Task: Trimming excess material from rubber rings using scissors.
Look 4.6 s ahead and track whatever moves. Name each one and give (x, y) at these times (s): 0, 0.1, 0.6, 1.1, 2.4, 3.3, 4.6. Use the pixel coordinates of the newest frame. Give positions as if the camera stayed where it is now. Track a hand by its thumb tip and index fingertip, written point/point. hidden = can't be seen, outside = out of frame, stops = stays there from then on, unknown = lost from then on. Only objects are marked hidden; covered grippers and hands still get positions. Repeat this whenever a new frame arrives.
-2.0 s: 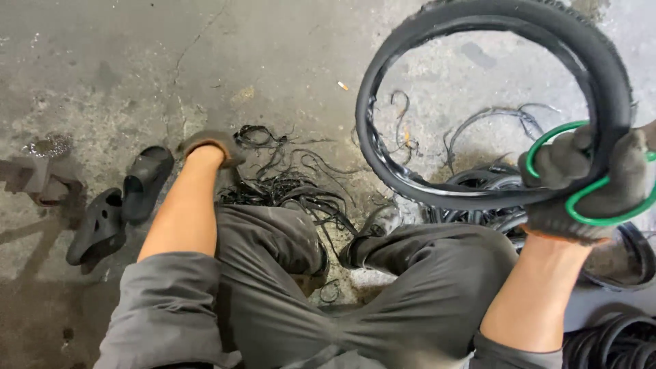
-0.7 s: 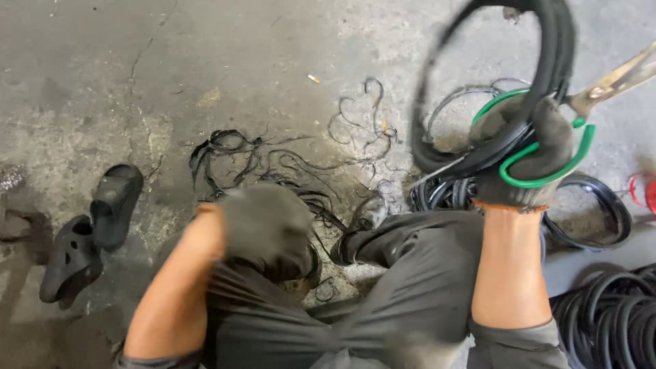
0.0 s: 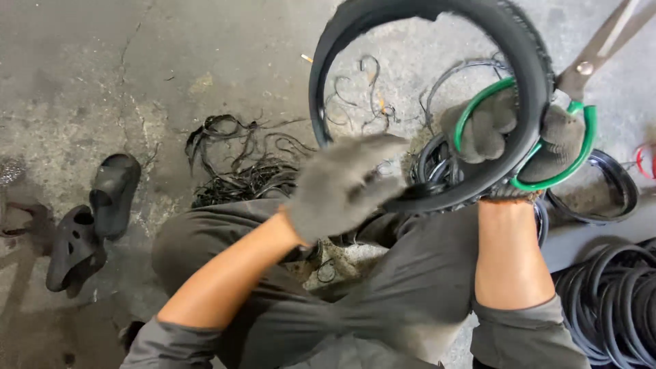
black rubber ring: (430, 103) (424, 115) (394, 116) (418, 168) (392, 152) (448, 122) (372, 138)
green-handled scissors: (569, 92) (556, 97) (513, 106) (557, 129) (553, 121) (589, 148) (481, 117)
left hand: (397, 180)/(401, 150) (421, 191)/(421, 174) (381, 166)/(386, 172) (150, 67)/(169, 78) (374, 124)/(370, 137) (207, 312)/(189, 320) (388, 141)/(376, 128)
right hand: (549, 126)/(510, 117) (533, 129)/(496, 122) (491, 138)/(456, 127) (547, 154)/(522, 156) (545, 138)/(505, 155) (599, 151)/(565, 145) (459, 141)/(427, 141)

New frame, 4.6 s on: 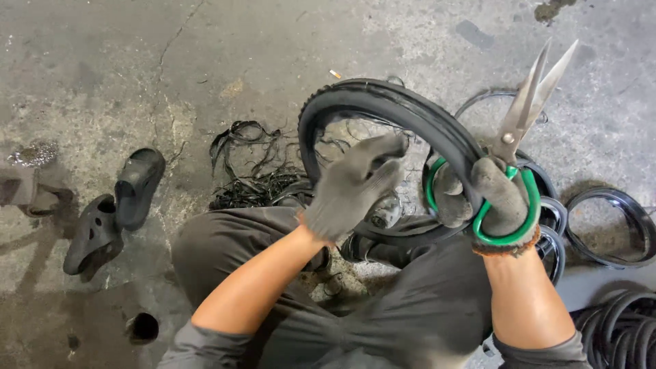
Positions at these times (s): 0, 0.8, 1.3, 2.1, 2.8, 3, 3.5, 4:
black rubber ring: (393, 161) (402, 192) (433, 172) (438, 153) (362, 168) (365, 171) (367, 182) (412, 180)
green-handled scissors: (505, 152) (554, 158) (588, 184) (580, 205) (484, 152) (481, 149) (493, 150) (568, 143)
thin black rubber strip: hidden (318, 184) (203, 185) hidden hidden hidden hidden hidden
left hand: (408, 165)/(397, 151) (306, 215)/(309, 223) (87, 211)/(90, 224) (306, 121)/(341, 99) (374, 153)/(374, 149) (399, 170)/(397, 153) (401, 173)/(399, 163) (254, 266)/(253, 253)
right hand: (482, 174)/(448, 169) (542, 170)/(503, 175) (619, 169)/(556, 180) (538, 167)/(490, 161) (438, 176)/(428, 169) (440, 174)/(435, 165) (452, 164)/(441, 165) (550, 134)/(523, 159)

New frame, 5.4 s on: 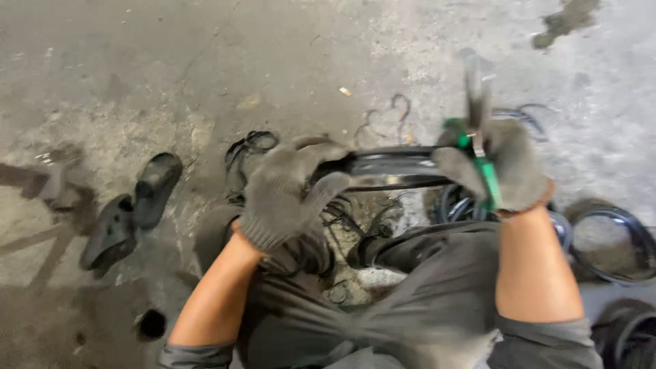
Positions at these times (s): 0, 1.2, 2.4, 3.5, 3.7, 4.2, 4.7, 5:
black rubber ring: (384, 169) (379, 160) (327, 168) (395, 185) (384, 183) (328, 170) (332, 171) (326, 168)
green-handled scissors: (478, 138) (460, 136) (402, 209) (505, 170) (490, 174) (412, 237) (402, 268) (394, 264)
left hand: (350, 179)/(347, 154) (356, 168)/(371, 166) (325, 169)/(344, 169) (395, 210)/(399, 188) (381, 206)/(388, 185) (316, 173)/(344, 166) (309, 159)/(345, 157) (310, 159)/(343, 152)
right hand: (439, 158)/(446, 152) (422, 143)/(424, 153) (404, 227)/(417, 201) (483, 169)/(475, 165) (468, 175)/(461, 178) (405, 258)/(420, 252) (397, 287)/(415, 256) (387, 282)/(405, 254)

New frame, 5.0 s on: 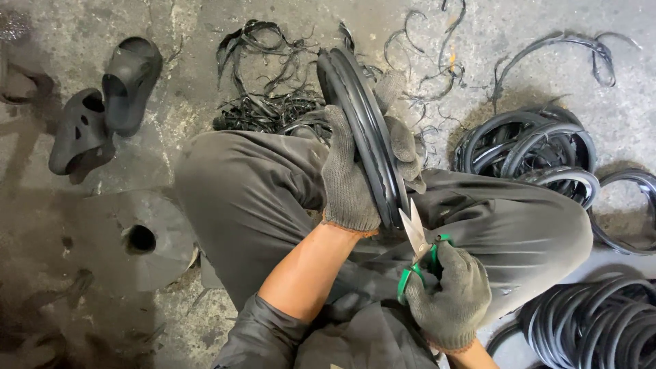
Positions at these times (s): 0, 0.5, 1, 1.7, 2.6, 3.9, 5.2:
black rubber ring: (364, 140) (384, 161) (443, 169) (373, 161) (360, 152) (350, 151) (343, 149)
green-handled scissors: (422, 254) (497, 218) (602, 167) (449, 250) (421, 260) (434, 255) (435, 246)
left hand: (344, 127)/(391, 116) (443, 196)/(443, 148) (433, 213)/(435, 190) (338, 145)/(404, 164) (339, 133)/(390, 137) (336, 129)/(375, 125) (344, 131)/(377, 128)
right hand: (410, 271)/(438, 246) (467, 229)/(459, 213) (557, 166)/(540, 155) (436, 269)/(462, 253) (410, 286)/(441, 249) (426, 274)/(452, 253) (424, 268)/(453, 243)

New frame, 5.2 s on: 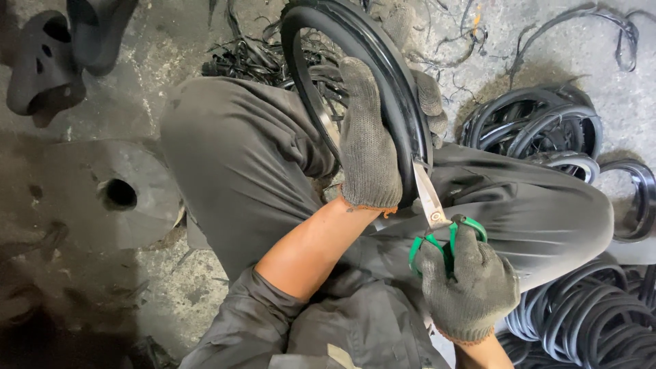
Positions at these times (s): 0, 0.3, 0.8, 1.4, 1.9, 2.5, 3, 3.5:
black rubber ring: (357, 103) (359, 102) (359, 102) (364, 102) (375, 104) (395, 115) (400, 119) (402, 126)
green-handled scissors: (439, 221) (441, 218) (444, 213) (447, 210) (455, 201) (520, 216) (563, 209) (440, 212)
left hand: (362, 79)/(400, 81) (362, 80)/(420, 91) (371, 85)/(431, 100) (376, 88)/(431, 104) (398, 96)/(449, 118) (403, 93)/(463, 78) (403, 100)/(457, 99) (351, 86)/(443, 74)
right hand: (423, 244)/(459, 221) (427, 242)/(461, 218) (428, 242)/(465, 217) (433, 238)/(470, 213) (441, 233)/(478, 207) (538, 251)/(536, 222) (525, 225)/(541, 215) (404, 229)/(446, 211)

